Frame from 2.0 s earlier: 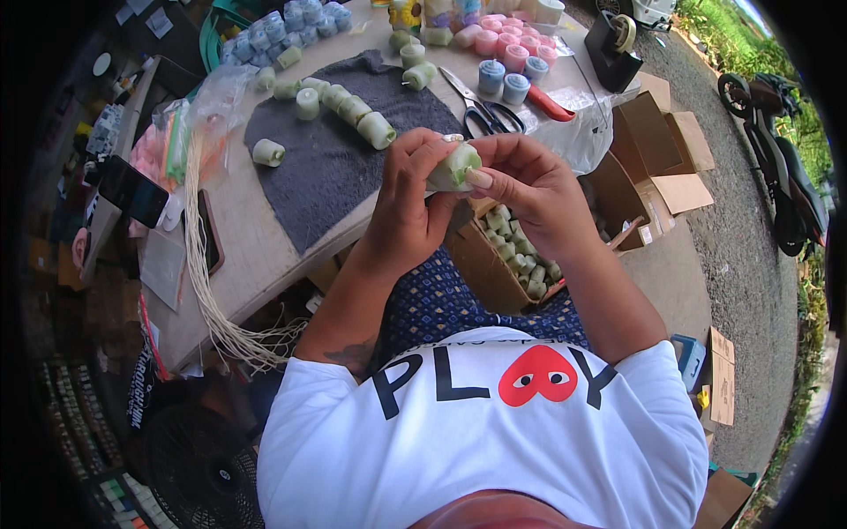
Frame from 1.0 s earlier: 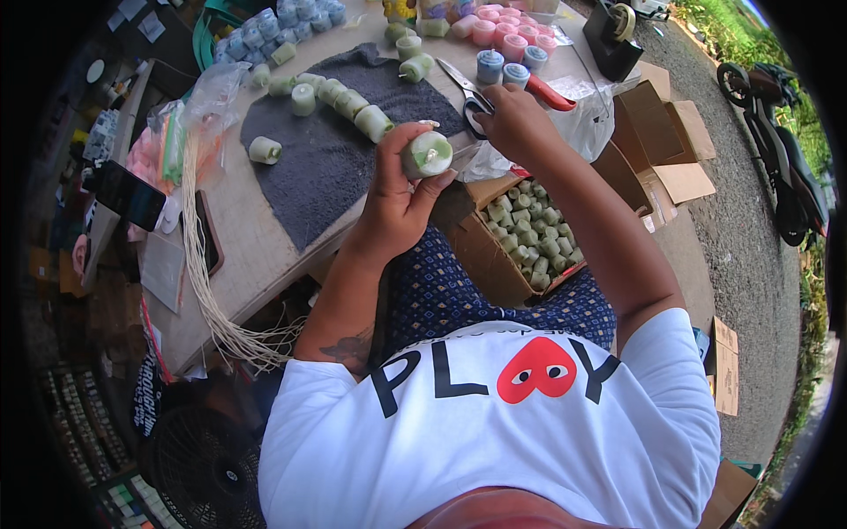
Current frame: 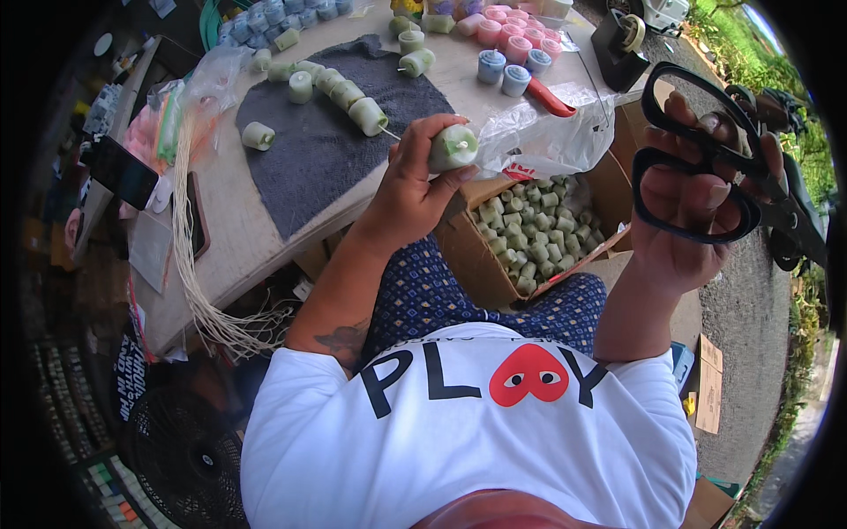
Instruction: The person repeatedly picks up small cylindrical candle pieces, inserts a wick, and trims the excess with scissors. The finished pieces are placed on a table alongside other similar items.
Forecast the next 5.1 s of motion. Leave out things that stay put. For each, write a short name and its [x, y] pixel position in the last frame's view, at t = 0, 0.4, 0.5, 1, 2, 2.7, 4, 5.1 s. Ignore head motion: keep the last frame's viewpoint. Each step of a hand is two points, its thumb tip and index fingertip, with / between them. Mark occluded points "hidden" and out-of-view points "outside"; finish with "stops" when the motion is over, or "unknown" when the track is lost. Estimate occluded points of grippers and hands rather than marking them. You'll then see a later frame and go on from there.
pale green candle: [453, 148] [462, 148] [457, 148] [458, 150] [450, 143] [366, 151] [444, 73] [455, 60]
dark-handled scissors: [728, 165] [590, 154] [687, 177] [678, 160] [604, 135] [436, 251] [544, 298] [456, 96]
white wick string: [393, 135] [398, 133] [389, 132] [387, 131] [388, 135] hidden [407, 168] [420, 174]
left hand: [471, 171]/[459, 125] [484, 175]/[471, 126] [479, 170]/[464, 124] [473, 166]/[468, 123] [472, 159]/[453, 115] [333, 148]/[377, 122] [445, 81]/[428, 51] [412, 176]/[418, 163]
right hand: [683, 178]/[737, 106] [542, 182]/[593, 116] [607, 174]/[675, 116] [623, 158]/[680, 93] [557, 151]/[577, 93] [455, 253]/[410, 259] [525, 301]/[533, 293] [456, 196]/[440, 174]

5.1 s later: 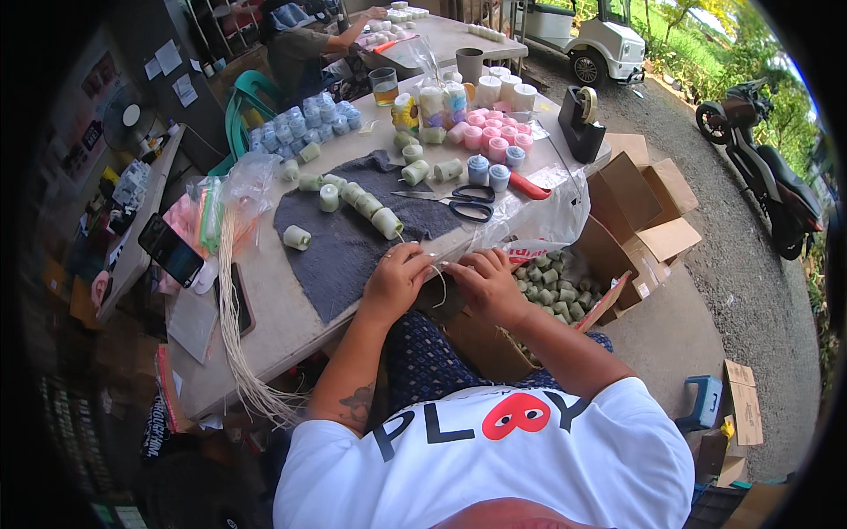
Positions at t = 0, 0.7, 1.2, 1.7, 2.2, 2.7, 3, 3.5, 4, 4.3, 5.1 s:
white wick string: [433, 268] [423, 252] [416, 255] [439, 239] [428, 243] [423, 254] [432, 258] [467, 270] [467, 262] [461, 258] [469, 253]
left hand: [426, 270]/[430, 258] [421, 277]/[412, 250] [421, 274]/[411, 274] [450, 255]/[452, 235] [467, 267]/[466, 245] [470, 286]/[466, 276] [476, 276]/[475, 265] [481, 269]/[481, 264] [463, 248]/[468, 241] [453, 249]/[469, 248] [465, 251]/[461, 258]
right hand: [464, 282]/[448, 265] [436, 273]/[436, 266] [432, 289]/[425, 276] [459, 245]/[458, 238] [480, 238]/[473, 235] [484, 271]/[480, 263] [500, 272]/[494, 263] [501, 270]/[497, 259] [477, 267]/[467, 265] stops

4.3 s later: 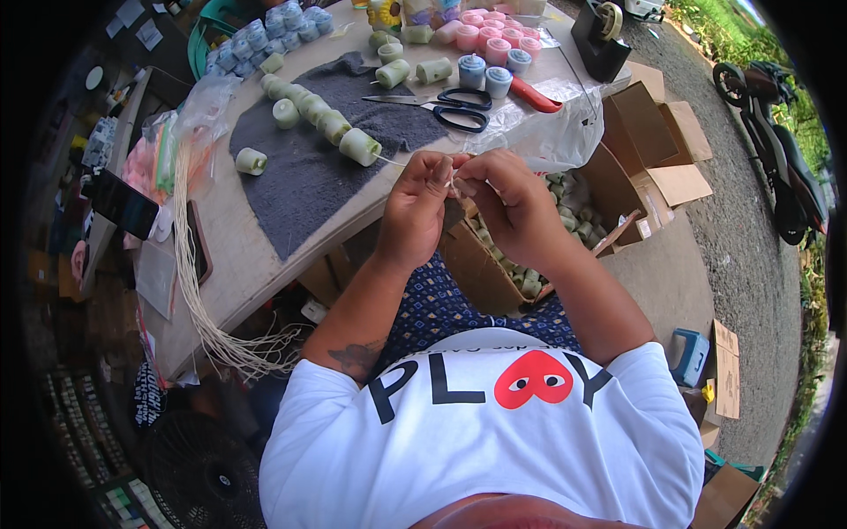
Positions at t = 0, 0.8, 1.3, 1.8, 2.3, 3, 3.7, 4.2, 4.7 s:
pale green candle: [360, 147] [360, 147] [360, 147] [360, 147] [360, 147] [371, 132] [411, 167] [441, 178] [420, 172]
dark-handled scissors: [439, 106] [439, 106] [439, 106] [439, 106] [439, 106] [439, 106] [454, 97] [736, 209] [627, 175]
white wick string: [447, 176] [456, 169] [458, 166] [454, 171] [455, 207] [411, 148] [349, 151] [370, 147] [373, 143]
left hand: [436, 165]/[456, 165] [452, 169]/[446, 176] [452, 164]/[439, 170] [455, 177]/[447, 181] [450, 202]/[440, 206] [377, 158]/[388, 110] [441, 185]/[419, 124] [466, 190]/[443, 154] [446, 185]/[420, 149]
right hand: [464, 191]/[462, 177] [471, 186]/[457, 182] [469, 188]/[469, 171] [465, 193]/[457, 178] [477, 221]/[471, 213] [480, 113]/[480, 104] [473, 124]/[475, 110] [610, 190]/[646, 129] [535, 189]/[559, 140]

